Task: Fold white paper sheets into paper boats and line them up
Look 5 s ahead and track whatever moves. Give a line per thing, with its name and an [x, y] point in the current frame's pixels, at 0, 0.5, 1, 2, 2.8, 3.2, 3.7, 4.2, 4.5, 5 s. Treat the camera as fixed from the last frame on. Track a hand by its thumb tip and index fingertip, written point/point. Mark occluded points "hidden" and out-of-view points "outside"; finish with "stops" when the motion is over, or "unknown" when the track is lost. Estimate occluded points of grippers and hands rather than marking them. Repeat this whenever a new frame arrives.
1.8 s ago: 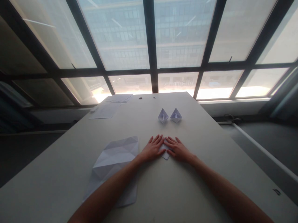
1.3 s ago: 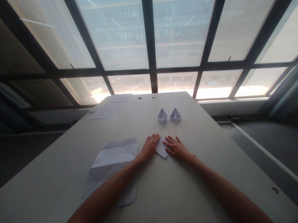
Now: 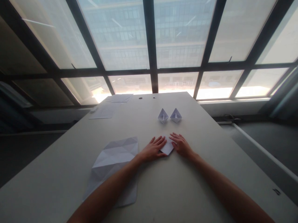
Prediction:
left hand: [166, 156]/[167, 140] [164, 149]/[169, 143] [162, 143]/[165, 140] [159, 142]/[162, 137] [168, 154]/[168, 139] [167, 154]/[169, 142] [167, 154]/[170, 143] [167, 153]/[168, 139] stops
right hand: [173, 143]/[168, 137] [173, 144]/[167, 142] [170, 145]/[168, 142] [174, 141]/[172, 139] [166, 151]/[166, 138] [168, 146]/[169, 137] [176, 141]/[174, 135] [173, 142]/[170, 134] [168, 148]/[165, 138] [168, 148]/[167, 138]

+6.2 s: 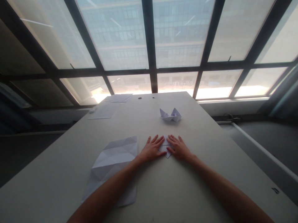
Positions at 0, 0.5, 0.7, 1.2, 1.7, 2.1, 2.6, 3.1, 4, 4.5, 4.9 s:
left hand: [166, 153]/[165, 138] [167, 154]/[165, 138] [167, 155]/[165, 138] [163, 145]/[165, 143] [159, 143]/[165, 139] [162, 148]/[167, 139] [166, 150]/[168, 140] [167, 152]/[166, 139] [164, 149]/[162, 137] [164, 147]/[163, 140] [164, 146]/[162, 144]
right hand: [168, 148]/[166, 138] [166, 153]/[166, 138] [167, 153]/[165, 139] [170, 145]/[165, 143] [171, 145]/[164, 141] [172, 145]/[166, 139] [167, 148]/[165, 138] [162, 152]/[163, 140] [170, 145]/[169, 137] stops

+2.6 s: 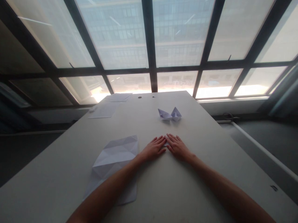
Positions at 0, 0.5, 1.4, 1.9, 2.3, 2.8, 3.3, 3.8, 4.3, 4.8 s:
left hand: [166, 149]/[168, 139] [167, 151]/[166, 138] [164, 148]/[162, 136] [164, 146]/[163, 139] [164, 145]/[162, 143] [163, 143]/[164, 141] [162, 143]/[165, 135] [162, 144]/[165, 136] [160, 144]/[164, 141] [164, 144]/[164, 142]
right hand: [167, 146]/[165, 137] [162, 151]/[163, 139] [170, 144]/[169, 136] [169, 145]/[168, 137] [168, 145]/[168, 138] [171, 143]/[171, 136] [172, 142]/[170, 134] [172, 140]/[168, 136] [171, 144]/[165, 139] [167, 146]/[165, 138]

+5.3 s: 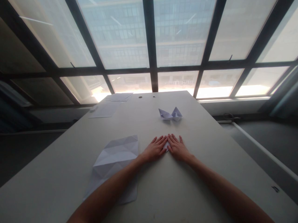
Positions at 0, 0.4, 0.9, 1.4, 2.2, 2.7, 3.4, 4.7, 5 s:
white paper folded into a boat: [167, 144] [168, 144] [167, 144] [167, 144] [167, 153] [168, 155] [168, 152] [169, 145] [170, 145]
left hand: [167, 149]/[169, 138] [168, 151]/[168, 139] [167, 151]/[167, 138] [167, 152]/[169, 137] [167, 146]/[166, 145] [167, 146]/[167, 147] [166, 144]/[165, 147] [166, 145]/[168, 145] [166, 145]/[166, 148]
right hand: [168, 146]/[167, 136] [169, 145]/[168, 136] [168, 148]/[165, 138] [169, 142]/[169, 135] [166, 145]/[164, 141] [166, 145]/[164, 142] [168, 143]/[166, 142] [175, 137]/[174, 134] [174, 137]/[173, 134]

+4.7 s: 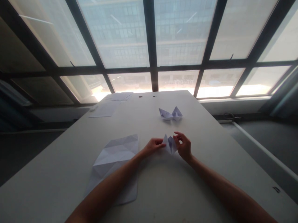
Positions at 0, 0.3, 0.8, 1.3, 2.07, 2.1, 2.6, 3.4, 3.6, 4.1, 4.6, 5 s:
white paper folded into a boat: [169, 144] [170, 145] [167, 143] [168, 137] [164, 135] [164, 135] [162, 142] [165, 152] [165, 152] [166, 156] [169, 146] [168, 146]
left hand: [166, 145]/[168, 144] [166, 144]/[167, 148] [164, 139]/[164, 144] [162, 137]/[164, 141] [156, 132]/[156, 132] [156, 132]/[157, 131] [164, 142]/[164, 139] [162, 139]/[163, 141] [164, 144]/[165, 142] [160, 135]/[161, 140] [165, 143]/[164, 147] [166, 144]/[164, 148]
right hand: [175, 136]/[174, 133] [174, 137]/[173, 134] [171, 137]/[173, 145] [175, 134]/[177, 144] [172, 136]/[174, 139] [172, 137]/[174, 139] [166, 145]/[168, 149] [164, 150]/[169, 153] [164, 147]/[170, 152] [165, 152]/[171, 154] [168, 141]/[171, 147] [166, 142]/[169, 147]

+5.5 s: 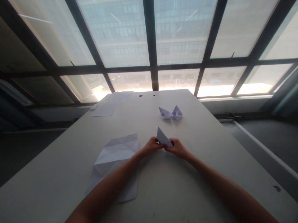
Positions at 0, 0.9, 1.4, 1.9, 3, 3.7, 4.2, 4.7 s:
white paper folded into a boat: [164, 139] [160, 134] [167, 146] [167, 149] [167, 146] [167, 153] [167, 161] [169, 163]
left hand: [167, 145]/[166, 144] [158, 133]/[156, 137] [165, 144]/[163, 147] [165, 144]/[162, 149] [166, 146]/[162, 152] [164, 141]/[161, 147] [166, 143]/[163, 148] [167, 146]/[162, 151]
right hand: [165, 148]/[165, 147] [169, 138]/[169, 145] [166, 144]/[169, 148] [166, 145]/[170, 151] [166, 144]/[167, 147] [165, 149]/[168, 153] [165, 147]/[169, 152] [169, 140]/[170, 144]

